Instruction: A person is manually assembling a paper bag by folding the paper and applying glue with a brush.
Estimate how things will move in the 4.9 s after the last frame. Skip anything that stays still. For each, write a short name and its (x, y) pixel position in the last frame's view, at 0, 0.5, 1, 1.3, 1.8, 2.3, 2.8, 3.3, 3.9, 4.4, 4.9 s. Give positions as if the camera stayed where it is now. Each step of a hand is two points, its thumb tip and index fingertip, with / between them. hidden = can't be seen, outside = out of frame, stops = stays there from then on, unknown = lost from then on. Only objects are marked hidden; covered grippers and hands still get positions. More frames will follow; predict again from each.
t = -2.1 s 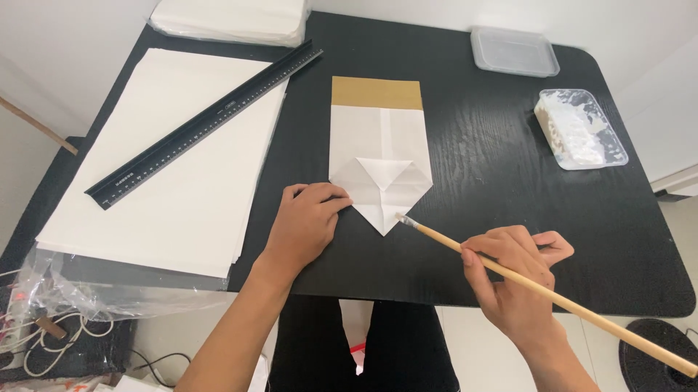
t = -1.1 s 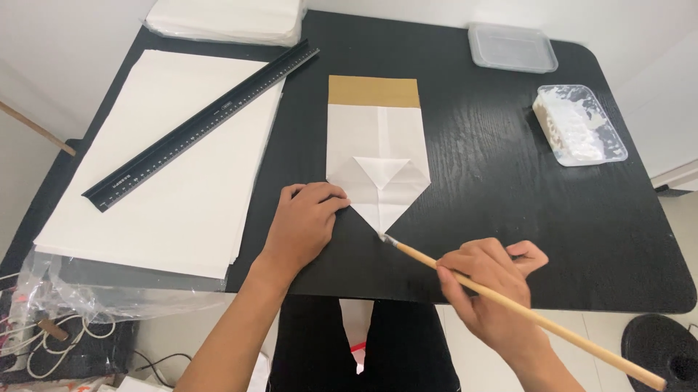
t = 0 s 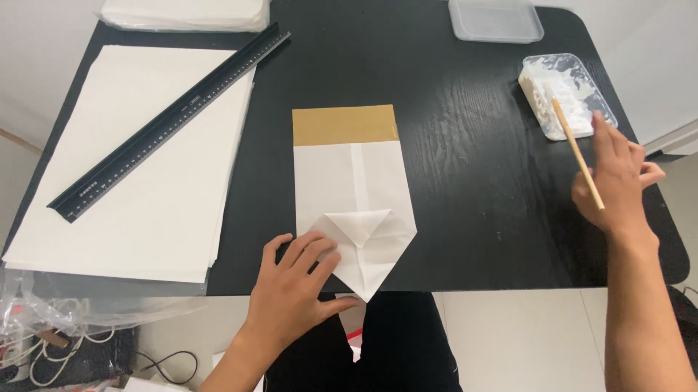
white paper bag with brown taped top: (352, 191) (350, 194) (348, 193) (348, 193) (346, 187) (345, 185) (350, 177) (353, 164) (353, 162) (351, 155) (350, 157)
left hand: (362, 300)/(333, 261) (360, 294)/(339, 252) (351, 292)/(353, 263) (353, 293)/(352, 271) (360, 298)/(356, 246) (352, 269)/(351, 231) (362, 281)/(356, 237) (362, 291)/(342, 237) (380, 264)/(365, 212) (379, 258)/(365, 208) (364, 202)/(357, 188)
right hand: (590, 184)/(597, 116) (497, 264)/(504, 248) (357, 298)/(371, 308) (365, 289)/(366, 308) (363, 269)/(365, 269) (355, 239)/(352, 237) (357, 223)/(354, 203) (360, 205)/(359, 189) (380, 203)/(377, 178) (388, 259)/(390, 226) (387, 256)/(390, 219)

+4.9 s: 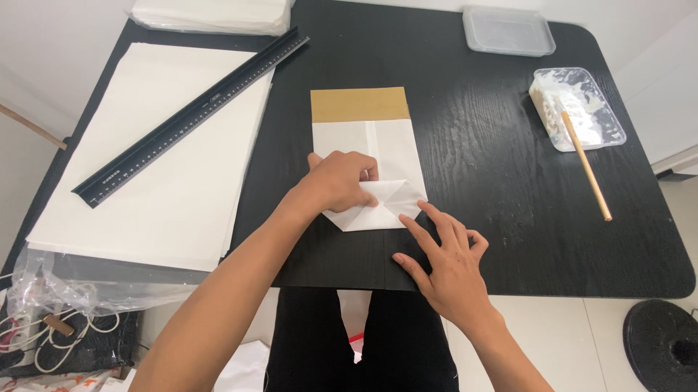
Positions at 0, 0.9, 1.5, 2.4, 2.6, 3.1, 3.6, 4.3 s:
white paper bag with brown taped top: (365, 158) (366, 165) (377, 190) (386, 200) (381, 207) (380, 216) (377, 199) (380, 186)
left hand: (376, 203)/(370, 189) (375, 209)/(381, 197) (392, 243)/(391, 232) (379, 281)/(364, 271) (368, 289)/(366, 282) (363, 290)/(362, 298) (359, 255)/(363, 251) (378, 254)/(384, 225)
right hand: (398, 256)/(402, 220) (412, 252)/(425, 211) (398, 241)/(394, 225) (407, 281)/(415, 271) (409, 294)/(413, 285) (420, 281)/(420, 294) (504, 248)/(509, 227) (570, 176)/(622, 158)

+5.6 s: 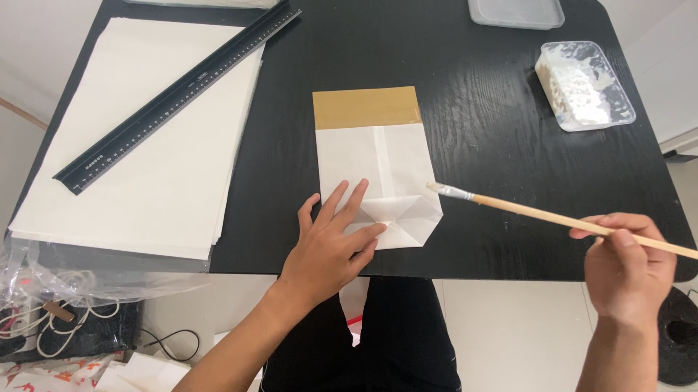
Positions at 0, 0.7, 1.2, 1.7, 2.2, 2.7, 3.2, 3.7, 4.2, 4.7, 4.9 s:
wooden-handled glue brush: (565, 221) (570, 206) (666, 101) (608, 155) (547, 212) (534, 231) (528, 234) (547, 239) (596, 228) (685, 141) (636, 136)
left hand: (373, 241)/(383, 231) (373, 241)/(382, 231) (373, 242)/(383, 231) (374, 241)/(382, 230) (374, 241)/(381, 231) (372, 241)/(380, 236) (373, 240)/(369, 243) (373, 241)/(370, 239) (384, 224)/(390, 184) (385, 220)/(398, 195) (387, 223)/(400, 197)
right hand: (617, 230)/(602, 224) (622, 216)/(609, 208) outside/(678, 121) unknown

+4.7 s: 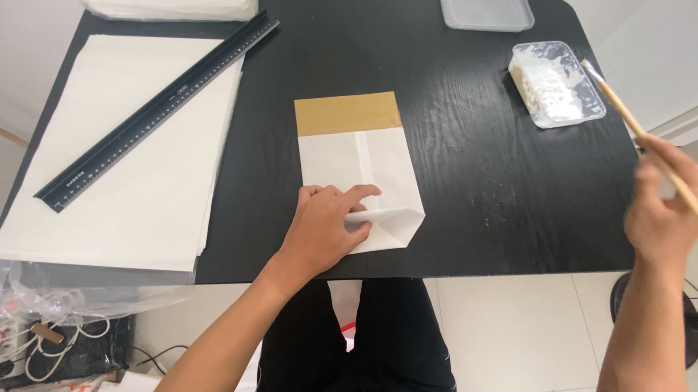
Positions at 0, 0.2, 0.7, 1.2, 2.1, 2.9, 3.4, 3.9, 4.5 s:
white paper bag with brown taped top: (357, 172) (357, 173) (360, 176) (363, 189) (366, 235) (335, 269) (271, 331) (277, 316) (293, 321)
wooden-handled glue brush: (639, 133) (598, 131) (561, 125) stops
left hand: (366, 224)/(378, 198) (369, 226)/(380, 200) (366, 234)/(378, 206) (369, 247)/(383, 229) (319, 324)/(292, 293) (300, 351)/(287, 312) (172, 320)/(156, 366) (159, 312)/(155, 355) (136, 329)/(129, 349)
right hand: (646, 160)/(644, 140) (597, 136)/(583, 126) (577, 159)/(574, 117) (544, 273)/(540, 267) (405, 313)/(394, 313) (384, 332)/(381, 306) (352, 357)/(343, 340) (360, 341)/(351, 327) (399, 348)/(395, 331)

